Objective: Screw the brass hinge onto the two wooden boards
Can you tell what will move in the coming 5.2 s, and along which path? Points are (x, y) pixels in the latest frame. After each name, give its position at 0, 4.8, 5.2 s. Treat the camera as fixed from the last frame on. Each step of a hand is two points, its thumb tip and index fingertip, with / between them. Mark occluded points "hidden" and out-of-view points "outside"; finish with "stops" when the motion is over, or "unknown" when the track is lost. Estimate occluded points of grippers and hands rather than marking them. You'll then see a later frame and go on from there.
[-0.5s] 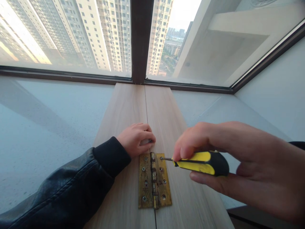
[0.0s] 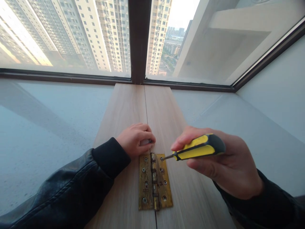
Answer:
left hand: (153, 144)/(155, 143) (160, 165)/(158, 171) (161, 167)/(158, 170)

